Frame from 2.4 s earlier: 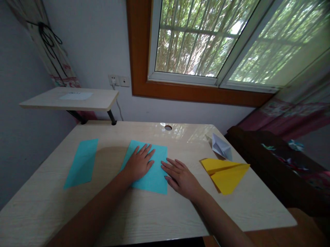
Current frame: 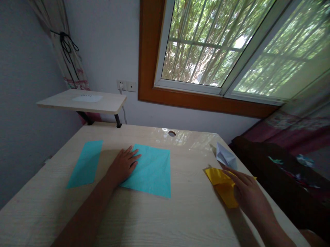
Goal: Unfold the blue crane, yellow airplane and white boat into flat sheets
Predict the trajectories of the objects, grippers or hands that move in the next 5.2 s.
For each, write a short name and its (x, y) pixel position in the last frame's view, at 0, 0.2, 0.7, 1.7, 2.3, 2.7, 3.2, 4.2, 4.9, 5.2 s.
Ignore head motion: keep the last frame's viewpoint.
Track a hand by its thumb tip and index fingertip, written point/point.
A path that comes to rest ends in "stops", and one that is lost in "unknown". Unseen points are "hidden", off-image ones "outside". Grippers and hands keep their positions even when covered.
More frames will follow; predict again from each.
blue square paper sheet: (148, 169) (145, 163) stops
yellow paper airplane sheet: (228, 185) (228, 185) (214, 175) (171, 150) (158, 140) (159, 140) (162, 138) stops
left hand: (136, 162)/(141, 156) (134, 160)/(137, 152) (134, 159)/(136, 152) (163, 170)/(162, 165) (155, 160)/(153, 157) (152, 155)/(150, 151) (157, 160)/(153, 154) (156, 160)/(151, 150) (160, 166)/(158, 155) (160, 168)/(158, 155)
right hand: (234, 183)/(221, 170) (239, 187)/(227, 175) (216, 175)/(213, 174) (170, 146)/(167, 145) (164, 152)/(160, 152) (162, 154)/(161, 151) (165, 152)/(166, 154) (165, 151)/(166, 153) (168, 150)/(173, 145) (169, 150)/(174, 146)

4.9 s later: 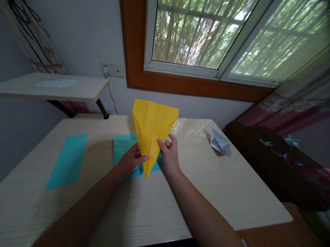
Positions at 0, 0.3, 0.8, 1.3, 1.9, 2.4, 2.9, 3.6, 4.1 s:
yellow paper airplane sheet: (153, 131) (154, 128) (146, 131) (147, 127) (137, 134) (135, 133) (136, 133) (133, 135) (135, 140)
left hand: (151, 158)/(150, 145) (152, 160)/(150, 145) (149, 155)/(145, 142) (148, 153)/(146, 146) (125, 135)/(128, 136) (112, 131)/(115, 133) (112, 131)/(114, 135) (120, 141)/(119, 145) (124, 142)/(113, 129)
right hand: (160, 140)/(166, 134) (161, 140)/(167, 135) (154, 144)/(157, 140) (147, 149)/(145, 146) (141, 157)/(139, 153) (144, 155)/(142, 151) (145, 153)/(148, 154) (148, 163)/(154, 144) (146, 167)/(145, 155)

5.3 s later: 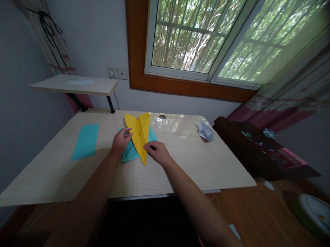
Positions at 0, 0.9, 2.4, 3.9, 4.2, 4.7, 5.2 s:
yellow paper airplane sheet: (139, 132) (142, 135) (143, 138) stops
left hand: (132, 134)/(131, 129) (135, 138)/(139, 136) (142, 143)/(143, 134) (140, 152)/(138, 139) (140, 154)/(139, 145) (137, 162)/(141, 151) (130, 158)/(137, 151)
right hand: (146, 147)/(143, 147) (147, 151)/(144, 142) (148, 156)/(146, 149) (148, 156)/(145, 148) (148, 155)/(143, 146) stops

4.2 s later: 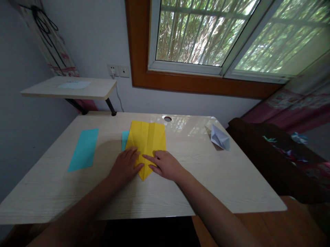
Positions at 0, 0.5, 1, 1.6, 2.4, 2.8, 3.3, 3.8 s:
yellow paper airplane sheet: (146, 146) (146, 147) (145, 147) (147, 147) (146, 146) (152, 139) (147, 140) (151, 142)
left hand: (142, 164)/(141, 153) (138, 175)/(143, 161) (129, 172)/(138, 164) (134, 167)/(137, 155) (133, 159)/(136, 157) (127, 149)/(128, 150) (120, 146)/(120, 146) (125, 150)/(126, 145)
right hand: (150, 167)/(145, 156) (150, 164)/(146, 156) (150, 164)/(147, 154) (155, 171)/(150, 152) (160, 155)/(161, 155) (171, 152)/(167, 151) (167, 153)/(165, 152) (168, 155)/(166, 156)

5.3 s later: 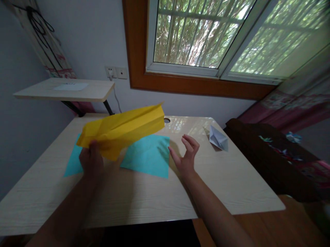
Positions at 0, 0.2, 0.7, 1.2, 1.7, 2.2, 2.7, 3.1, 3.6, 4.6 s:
yellow paper airplane sheet: (122, 130) (131, 132) (144, 155) stops
left hand: (94, 141)/(99, 149) (101, 138)/(105, 145) (116, 141)/(112, 133) (155, 158)/(157, 146) (135, 149)/(132, 138) (134, 149)/(131, 138) (125, 145)/(121, 136) (139, 139)/(141, 126) (141, 146)/(139, 136) (127, 145)/(122, 136)
right hand: (171, 148)/(183, 139) (172, 147)/(184, 134) (169, 147)/(174, 134) (170, 148)/(172, 137) (170, 150)/(169, 140) (144, 153)/(142, 143) (160, 148)/(164, 137) (160, 148)/(164, 137) (160, 148)/(163, 137) (155, 147)/(159, 136)

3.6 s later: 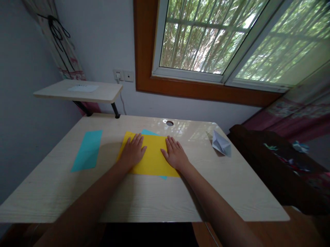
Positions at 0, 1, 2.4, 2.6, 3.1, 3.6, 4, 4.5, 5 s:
left hand: (145, 147)/(143, 138) (131, 146)/(127, 136) (135, 147)/(133, 137) (134, 147)/(132, 137) (134, 146)/(132, 137) (122, 141)/(121, 132) (159, 149)/(159, 138) (134, 146)/(133, 136) (133, 145)/(130, 136)
right hand: (162, 150)/(166, 139) (158, 149)/(162, 138) (164, 150)/(167, 140) (162, 148)/(165, 138) (145, 153)/(149, 141) (162, 151)/(166, 140) (162, 152)/(166, 141) (162, 152)/(166, 141) (141, 153)/(144, 142)

